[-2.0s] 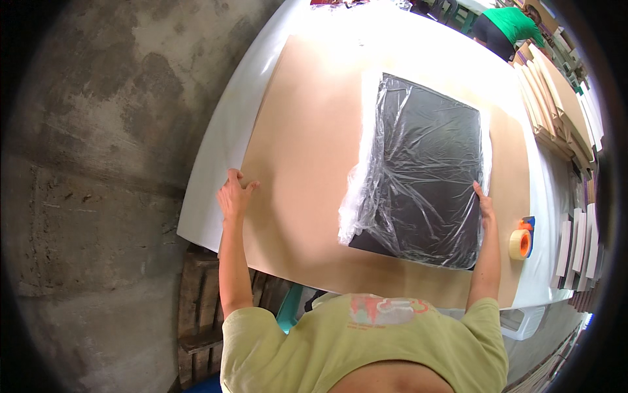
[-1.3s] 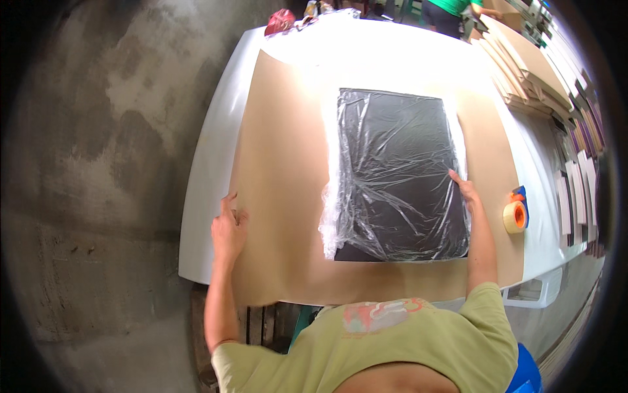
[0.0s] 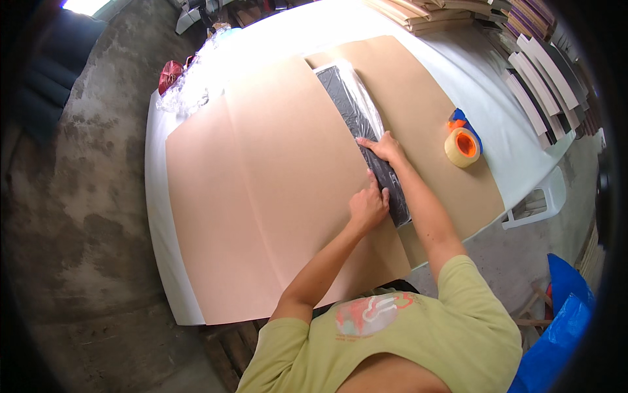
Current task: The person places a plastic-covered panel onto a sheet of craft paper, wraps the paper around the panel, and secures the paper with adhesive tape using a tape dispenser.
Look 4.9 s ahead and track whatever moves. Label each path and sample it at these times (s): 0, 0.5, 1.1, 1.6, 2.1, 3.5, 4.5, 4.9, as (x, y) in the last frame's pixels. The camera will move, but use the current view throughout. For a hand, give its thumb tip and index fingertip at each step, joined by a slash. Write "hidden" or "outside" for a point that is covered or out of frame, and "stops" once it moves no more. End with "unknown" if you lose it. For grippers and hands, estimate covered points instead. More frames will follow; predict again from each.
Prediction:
brown craft paper wrapping sheet: (314, 167) (324, 176) (313, 172) (324, 163) (340, 187) (312, 173) (328, 163) (323, 173)
blue and orange tape dispenser: (463, 142) (463, 142) (463, 142) (463, 142) (500, 141) (441, 153) (510, 148) (520, 135)
left hand: (386, 191)/(367, 172) (286, 206)/(258, 201) (240, 141)/(227, 142) (329, 203)/(309, 181) (317, 203)/(301, 182) (299, 188)/(301, 189) (284, 200)/(285, 174) (291, 196)/(294, 176)
right hand: (357, 137)/(379, 141) (357, 148)/(391, 126) (350, 154)/(383, 129) (415, 130)/(429, 116) (500, 140)/(508, 133) (317, 247)/(329, 250) (510, 157)/(523, 145) (525, 140)/(521, 133)

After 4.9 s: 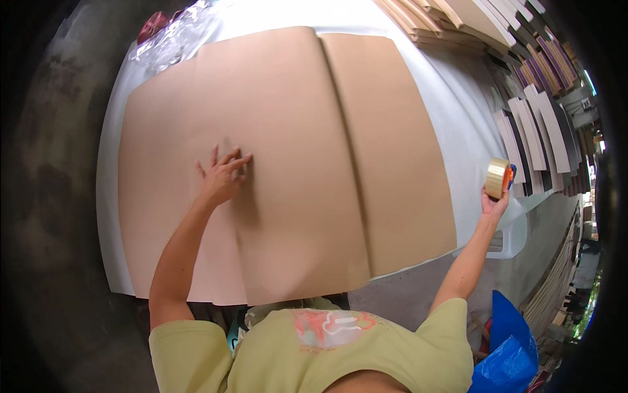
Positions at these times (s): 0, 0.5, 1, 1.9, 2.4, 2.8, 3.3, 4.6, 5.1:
brown craft paper wrapping sheet: (280, 162) (255, 154) (225, 121) (261, 108) (262, 121) (268, 122) (279, 144) (257, 164) (263, 183)
blue and orange tape dispenser: (499, 179) (272, 67) (227, 82) (200, 116) (197, 134) (206, 148) (219, 248) (430, 183) (427, 191)
left hand: (240, 179)/(248, 158) (259, 178)/(253, 147) (210, 93)/(203, 71) (241, 72)/(237, 61) (234, 88)/(221, 67) (253, 127)/(251, 96) (261, 128)/(254, 93) (258, 251)/(263, 229) (205, 278)/(238, 232)
right hand: (503, 185)/(500, 177) (286, 82)/(331, 72) (245, 113)/(265, 100) (212, 132)/(228, 110) (213, 144)/(229, 142) (216, 157)/(230, 138) (237, 264)/(250, 240) (438, 184)/(452, 193) (225, 321)/(230, 310)

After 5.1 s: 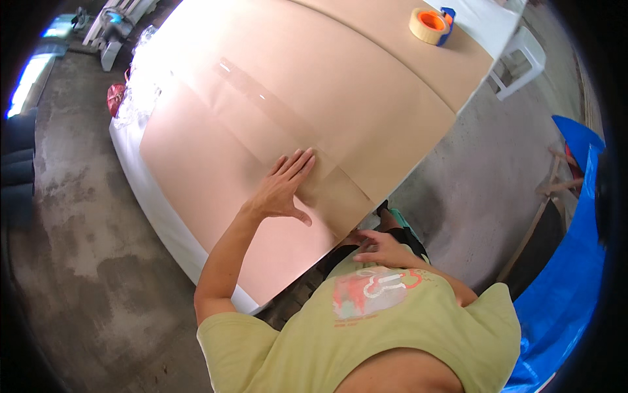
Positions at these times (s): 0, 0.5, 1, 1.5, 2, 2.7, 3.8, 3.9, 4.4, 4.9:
brown craft paper wrapping sheet: (304, 108) (308, 97) (308, 94) (310, 93) (292, 84) (295, 90) (296, 90) (300, 90) (301, 84) (301, 63)
left hand: (311, 226)/(313, 157) (313, 194)/(310, 159) (311, 194)/(294, 169) (314, 194)/(275, 177) (386, 179)/(361, 175) (299, 180)/(280, 200) (333, 186)/(310, 157) (355, 167)/(327, 137) (366, 145)/(338, 114) (353, 149)/(354, 121)
right hand: (356, 257)/(354, 244) (350, 180)/(348, 159) (484, 122)/(489, 110) (401, 97)/(383, 70) (404, 194)/(392, 171) (405, 95)/(410, 79) (370, 146)/(336, 127) (373, 143)/(339, 126) (411, 95)/(382, 90) (407, 93)/(384, 87)

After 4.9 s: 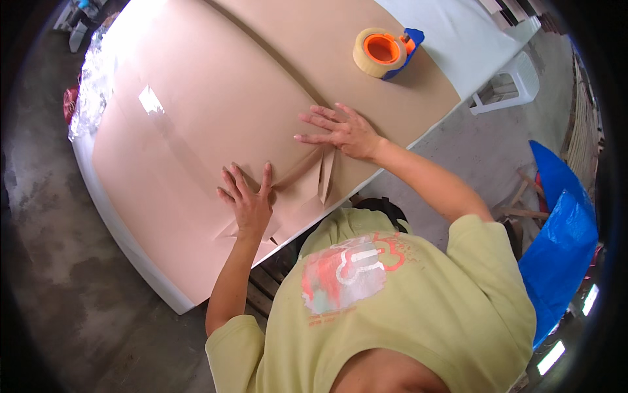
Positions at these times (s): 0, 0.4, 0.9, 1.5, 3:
brown craft paper wrapping sheet: (216, 103) (210, 105) (211, 140) (202, 131) (204, 119)
blue and orange tape dispenser: (386, 53) (386, 53) (386, 53) (386, 53) (335, 29)
left hand: (268, 189)/(267, 165) (267, 191)/(268, 163) (225, 229)/(223, 209) (231, 198)/(229, 199) (244, 161)/(220, 188)
right hand: (332, 136)/(300, 136) (310, 157)/(290, 154) (327, 147)/(304, 147) (311, 131)/(308, 129) (351, 39)/(332, 22)

